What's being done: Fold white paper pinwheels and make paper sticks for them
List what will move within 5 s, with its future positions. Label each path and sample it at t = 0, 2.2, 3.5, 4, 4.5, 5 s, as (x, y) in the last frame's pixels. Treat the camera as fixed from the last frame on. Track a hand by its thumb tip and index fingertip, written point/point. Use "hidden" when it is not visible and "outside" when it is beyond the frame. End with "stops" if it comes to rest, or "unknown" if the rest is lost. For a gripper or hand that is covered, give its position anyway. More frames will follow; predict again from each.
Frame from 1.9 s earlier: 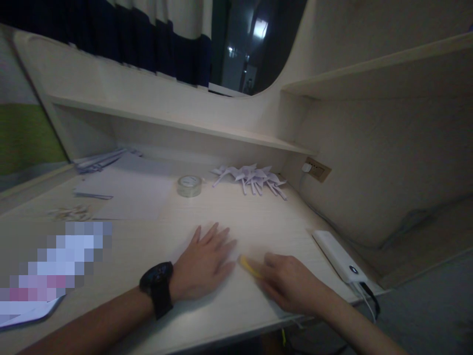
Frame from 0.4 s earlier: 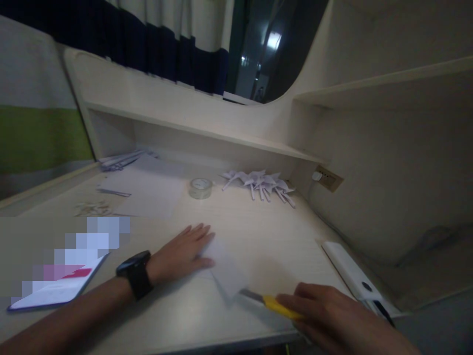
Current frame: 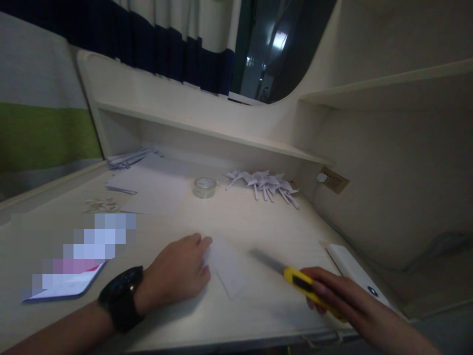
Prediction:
yellow utility knife: (302, 282) (251, 239) (255, 267) (259, 261) (246, 267) (240, 271)
white paper strip: (226, 266) (223, 259) (212, 259) (215, 259) (214, 260) (212, 267)
left hand: (205, 261)/(208, 255) (211, 279)/(217, 255) (222, 250)/(216, 250) (228, 247)/(220, 251) (228, 245)/(219, 252) (231, 253)/(242, 246)
right hand: (319, 293)/(301, 282) (242, 252)/(237, 242) (259, 274)/(253, 268) (266, 266)/(259, 259) (251, 269)/(250, 262) (249, 271)/(240, 265)

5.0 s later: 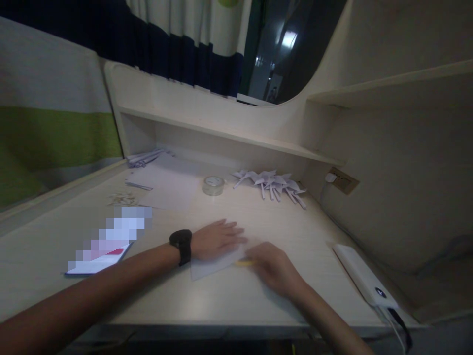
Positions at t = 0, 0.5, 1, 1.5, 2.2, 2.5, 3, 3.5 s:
yellow utility knife: (246, 263) (245, 267) (239, 267) (237, 268) (229, 271) (220, 287) (286, 227) (286, 223)
white paper strip: (220, 259) (219, 262) (218, 262) (217, 264) (215, 264) (214, 265) (235, 241) (238, 241)
left hand: (237, 247)/(248, 241) (236, 250)/(247, 240) (235, 251)/(247, 241) (237, 251)/(248, 241) (236, 252)/(247, 240) (236, 252)/(247, 238) (233, 252)/(231, 230) (232, 262)/(239, 245)
right hand: (255, 265)/(246, 258) (256, 273)/(248, 264) (252, 272)/(237, 265) (252, 271)/(237, 271) (244, 275)/(230, 280) (237, 291)/(221, 296) (293, 233)/(290, 225) (293, 228)/(287, 223)

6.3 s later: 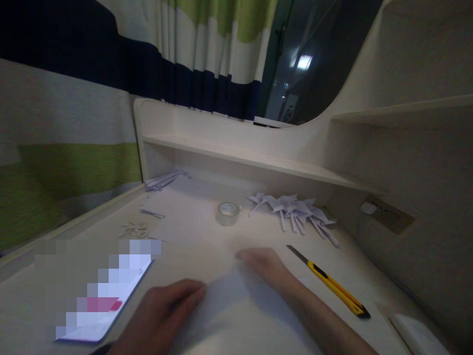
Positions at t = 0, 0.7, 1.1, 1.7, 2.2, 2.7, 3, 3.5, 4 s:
white paper strip: (223, 290) (256, 262) (254, 258) (255, 264) (252, 259) (252, 259) (252, 257) (252, 261) (252, 261)
left hand: (201, 298)/(208, 303) (241, 257)/(239, 263) (238, 254)/(235, 260) (239, 255)/(236, 263) (234, 249)/(233, 248) (230, 247)/(231, 246) (227, 241)/(229, 238) (212, 214)/(222, 212) unknown
right hand: (245, 256)/(237, 258) (271, 255)/(272, 259) (277, 250)/(278, 254) (275, 252)/(275, 255) (273, 253)/(273, 255) (273, 254)/(273, 254) stops

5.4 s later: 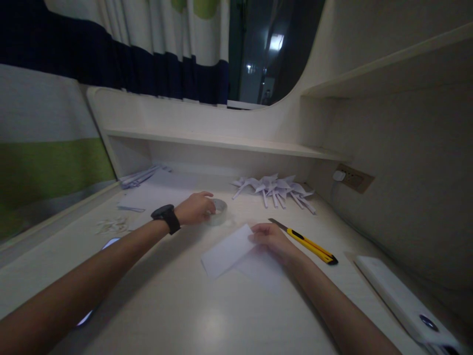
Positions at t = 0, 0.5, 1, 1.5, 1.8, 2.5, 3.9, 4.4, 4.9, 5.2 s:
white paper strip: (229, 250) (224, 244) (215, 234) (226, 243) (226, 231) (231, 232) (225, 261) (222, 266) (221, 254) (220, 256)
right hand: (249, 239)/(248, 236) (246, 244)/(244, 224) (246, 239)/(244, 232) (246, 240)/(248, 232) (243, 233)/(245, 229) (247, 230)/(244, 232) (245, 249)/(239, 243) (235, 250)/(233, 239) (246, 265)/(235, 236) (240, 264)/(236, 254)

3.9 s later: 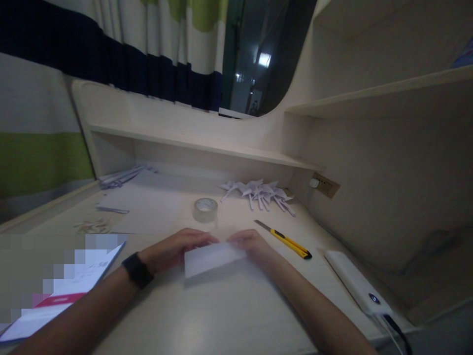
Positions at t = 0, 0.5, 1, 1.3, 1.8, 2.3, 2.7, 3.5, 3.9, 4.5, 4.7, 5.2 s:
white paper strip: (215, 258) (212, 263) (211, 252) (210, 254) (218, 241) (220, 238) (220, 239) (213, 242) (213, 251) stops
left hand: (211, 236)/(219, 246) (218, 260)/(226, 256) (215, 249)/(217, 252) (215, 255)/(214, 258) (219, 257)/(215, 254) (216, 250)/(215, 252) (221, 251)/(218, 242) (216, 258)/(220, 243) (208, 258)/(215, 243) (205, 253)/(206, 258) (205, 252)/(204, 256) (198, 258)/(196, 261)
right hand: (234, 247)/(228, 243) (225, 248)/(222, 238) (235, 261)/(224, 236) (230, 260)/(225, 252) (228, 245)/(230, 245) (231, 235)/(232, 235) (226, 238)/(233, 227) (228, 243)/(227, 231) (224, 252)/(219, 255) (225, 254)/(220, 255) (226, 253)/(221, 255) (230, 256)/(228, 257)

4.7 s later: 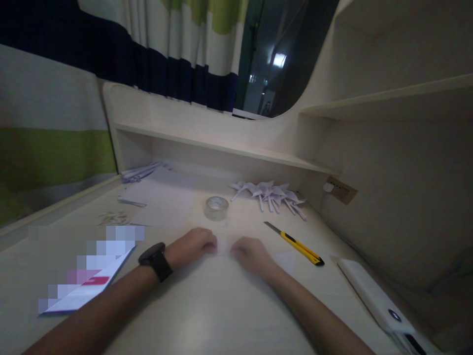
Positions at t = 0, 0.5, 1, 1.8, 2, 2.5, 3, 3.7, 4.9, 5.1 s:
left hand: (216, 249)/(214, 253) (209, 254)/(206, 257) (209, 249)/(204, 254) (210, 242)/(201, 249) (213, 246)/(212, 243) (217, 249)/(217, 252) (215, 250)/(215, 253) (213, 247)/(209, 254) (205, 248)/(208, 251) (208, 244)/(211, 246)

